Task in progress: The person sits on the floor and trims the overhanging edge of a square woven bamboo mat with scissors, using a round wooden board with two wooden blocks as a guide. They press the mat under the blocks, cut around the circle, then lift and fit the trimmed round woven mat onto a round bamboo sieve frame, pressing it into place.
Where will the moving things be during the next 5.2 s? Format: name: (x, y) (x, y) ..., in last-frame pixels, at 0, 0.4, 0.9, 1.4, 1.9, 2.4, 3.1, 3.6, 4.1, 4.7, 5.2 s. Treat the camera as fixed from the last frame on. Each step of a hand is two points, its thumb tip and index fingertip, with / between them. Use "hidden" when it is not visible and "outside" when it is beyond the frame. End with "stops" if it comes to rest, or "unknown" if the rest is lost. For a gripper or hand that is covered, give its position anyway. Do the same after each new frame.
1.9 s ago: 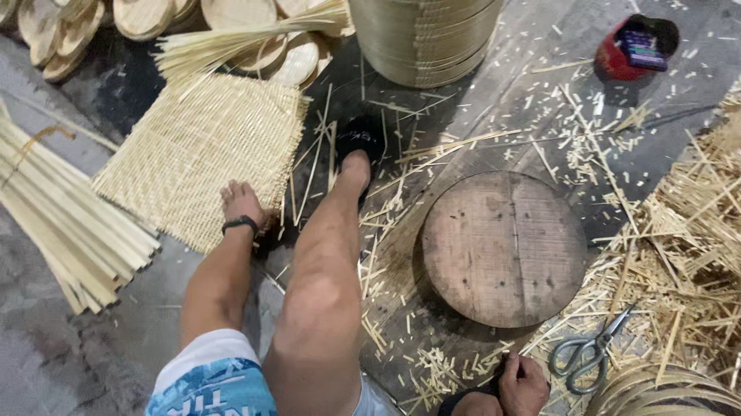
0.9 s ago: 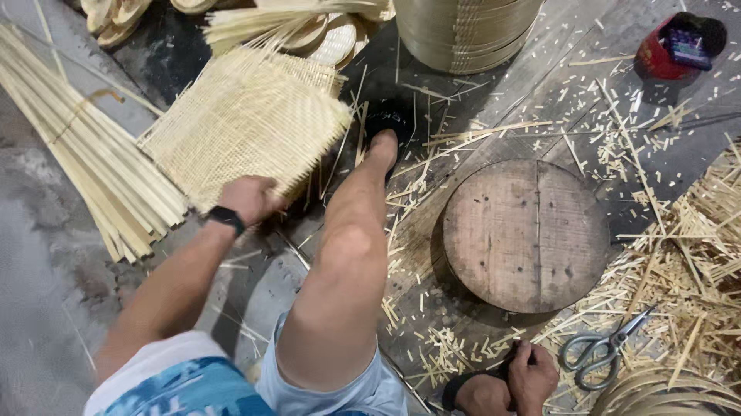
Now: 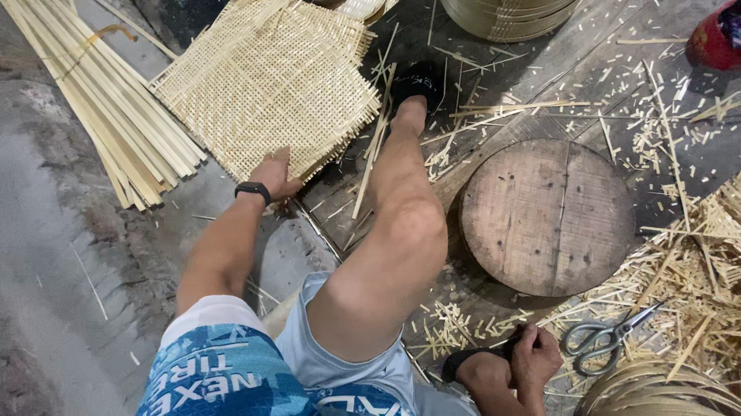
woven bamboo mat: (266, 92) (237, 23) (576, 247) (568, 240) (612, 266) (560, 225) (555, 254) stops
bamboo hoop: hidden hidden hidden hidden hidden hidden outside outside outside (639, 284) (567, 243)
left hand: (296, 181)/(286, 147) (225, 81)/(227, 51) (453, 269)/(477, 262) (471, 191)/(461, 181) (508, 284)/(514, 284) (465, 184)/(458, 170) (539, 289)/(565, 242) (531, 260)/(550, 209) (682, 251)/(694, 240) (538, 148)/(527, 169) (492, 171)/(494, 165)
right hand: (531, 323)/(528, 326) (530, 325)/(527, 327) (609, 317)/(604, 312) (580, 303)/(615, 306) (512, 265)/(543, 243) (508, 258)/(538, 235) outside outside outside outside (643, 317)/(664, 307)

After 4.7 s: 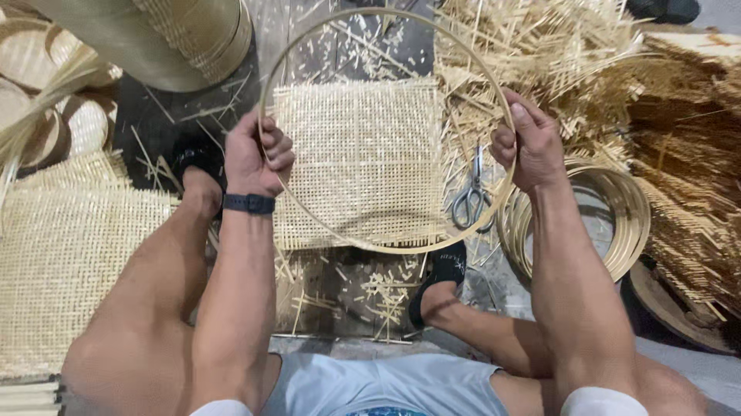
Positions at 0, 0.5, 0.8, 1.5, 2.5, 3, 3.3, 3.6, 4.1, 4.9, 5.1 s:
woven bamboo mat: (353, 164) (353, 164) (353, 164) (353, 164) (353, 164) (364, 146) (365, 152) (366, 151) (365, 153) (362, 165) (362, 165)
bamboo hoop: (388, 131) (366, 147) (360, 160) (360, 166) (362, 161) (367, 160) (369, 163) (369, 163) (367, 164) (360, 171) (361, 171)
left hand: (258, 106)/(266, 125) (274, 148)/(274, 142) (289, 169)/(282, 163) (290, 174)/(283, 167) (311, 129)/(300, 111) (352, 96)/(345, 103) unknown
right hand: (515, 106)/(500, 90) (443, 147)/(449, 131) (428, 159)/(432, 143) (430, 163)/(436, 161) (386, 199)/(406, 153) (343, 238)/(340, 199) (352, 222)/(341, 199) (345, 242)/(340, 202) (384, 97)/(383, 95) (417, 123)/(421, 128) (423, 126)/(418, 143)

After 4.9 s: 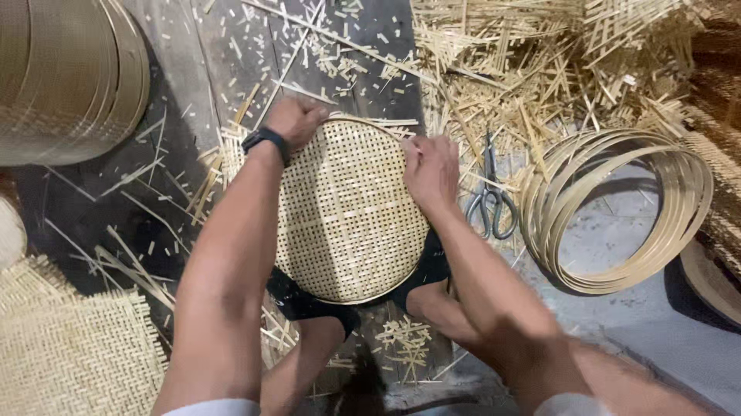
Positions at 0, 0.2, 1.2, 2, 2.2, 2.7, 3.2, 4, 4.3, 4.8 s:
woven bamboo mat: (345, 210) (346, 210) (343, 206) (346, 206) (346, 206) (348, 200) (373, 212) (370, 231) (366, 228) (362, 209)
bamboo hoop: (345, 210) (346, 210) (351, 202) (346, 206) (346, 206) (348, 200) (375, 206) (371, 228) (370, 225) (362, 207)
round wooden board with two blocks: hidden hidden hidden hidden hidden hidden (375, 207) (372, 230) (370, 226) (363, 208)
metal scissors: (490, 193) (490, 193) (490, 193) (490, 193) (490, 193) (490, 193) (490, 193) (490, 193) (494, 175) (495, 204)
left hand: (327, 110)/(319, 113) (341, 109)/(318, 127) (248, 163)/(263, 180) (234, 253)/(240, 259) (222, 256)/(232, 263) (241, 195)/(265, 187) (258, 189)/(283, 178) (340, 240)/(294, 210) (363, 217)/(318, 189) (412, 229)/(391, 177)
right hand: (408, 145)/(413, 144) (416, 145)/(412, 160) (262, 136)/(298, 123) (538, 222)/(549, 195) (525, 260)/(526, 239) (443, 151)/(424, 162) (477, 172)/(449, 178) (401, 230)/(395, 185) (497, 182)/(499, 169) (489, 235)/(498, 227)

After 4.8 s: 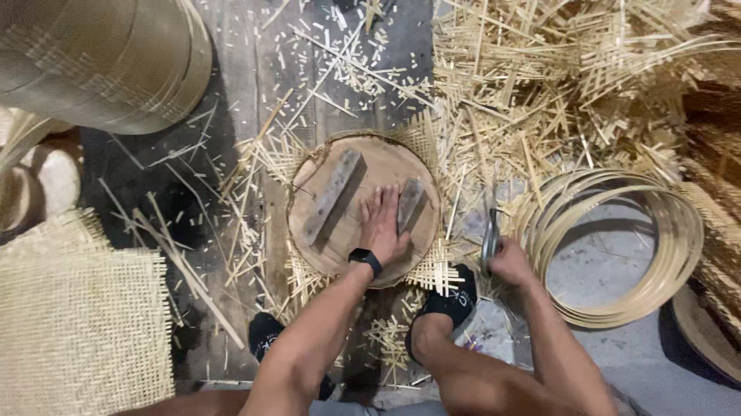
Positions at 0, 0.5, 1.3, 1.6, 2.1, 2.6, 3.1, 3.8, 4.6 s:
woven bamboo mat: (364, 211) (364, 214) (357, 221) (357, 223) (354, 226) (354, 228) (355, 233) stops
bamboo hoop: (364, 209) (364, 211) (357, 220) (358, 222) (355, 225) (354, 228) (355, 232) (355, 236) (353, 238)
round wooden board with two blocks: (364, 209) (364, 211) (358, 220) (358, 222) (356, 225) (354, 228) (355, 232) (355, 237) (354, 238)
metal scissors: (490, 231) (455, 212) (446, 203) (433, 197) (429, 187) (422, 184) (427, 193) (423, 197) (436, 205)
left hand: (405, 235)/(392, 185) (406, 238)/(399, 188) (381, 258)/(399, 212) (384, 265)/(400, 218) (359, 269)/(396, 237) (380, 178)/(317, 203) (401, 210)/(329, 201) (409, 238)/(348, 199) (391, 274)/(368, 208)
right hand: (476, 253)/(487, 248) (469, 233)/(480, 229) (456, 217)/(469, 212) (444, 205)/(460, 195) (458, 191)/(457, 184) (447, 186)/(452, 186) (451, 207)/(457, 196) (443, 209)/(456, 205) (440, 213)/(467, 221)

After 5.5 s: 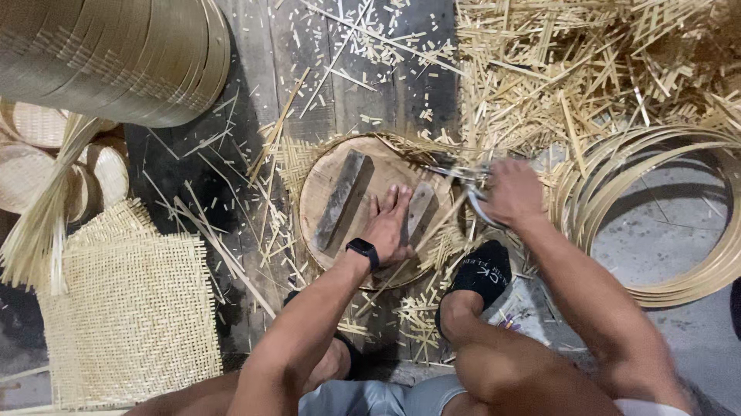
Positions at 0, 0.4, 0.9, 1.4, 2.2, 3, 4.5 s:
metal scissors: (465, 177) (476, 195) (466, 184) (465, 168) (467, 172) (458, 170) (510, 156)
left hand: (409, 251)/(406, 189) (383, 264)/(411, 216) (380, 189)/(323, 208) (401, 166)/(339, 196) (437, 201)/(361, 178) (430, 227)/(373, 175) (405, 147)/(397, 146)
right hand: (474, 194)/(495, 171) (486, 188)/(495, 172) (490, 164)/(496, 153) (487, 151)/(488, 138) (495, 161)/(503, 151) (473, 143)/(488, 135) (473, 202)/(473, 200)

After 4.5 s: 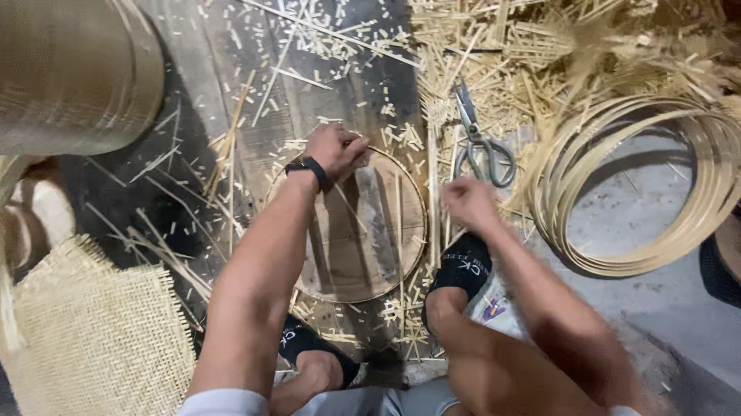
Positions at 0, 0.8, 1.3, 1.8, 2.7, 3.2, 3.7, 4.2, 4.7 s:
woven bamboo mat: hidden hidden hidden hidden hidden hidden (290, 162) (306, 156) (299, 173)
bamboo hoop: (347, 223) (346, 221) (351, 214) (352, 169) (353, 165) (351, 168) (308, 163) (303, 157) (299, 173)
round wooden board with two blocks: (347, 223) (346, 221) (352, 214) (353, 168) (354, 165) (351, 167) (321, 158) (452, 205) (408, 186)
long thin bamboo strip: (401, 243) (401, 243) (401, 243) (420, 188) (552, 80) (589, 105) stops
left hand: (367, 142)/(359, 141) (287, 175)/(283, 181) (280, 208)/(270, 219) (307, 228)/(309, 235) (306, 231)/(308, 237) (304, 239)/(299, 235) (288, 231)/(263, 215) (243, 198)/(232, 165) (167, 159)/(191, 157)
right hand: (443, 190)/(444, 188) (623, 60)/(608, 70) (432, 213)/(436, 214) (434, 183)/(434, 184) (518, 126)/(517, 112) (346, 222)/(348, 194) (316, 193)/(325, 174) (497, 204)/(475, 194) (431, 209)/(407, 207)

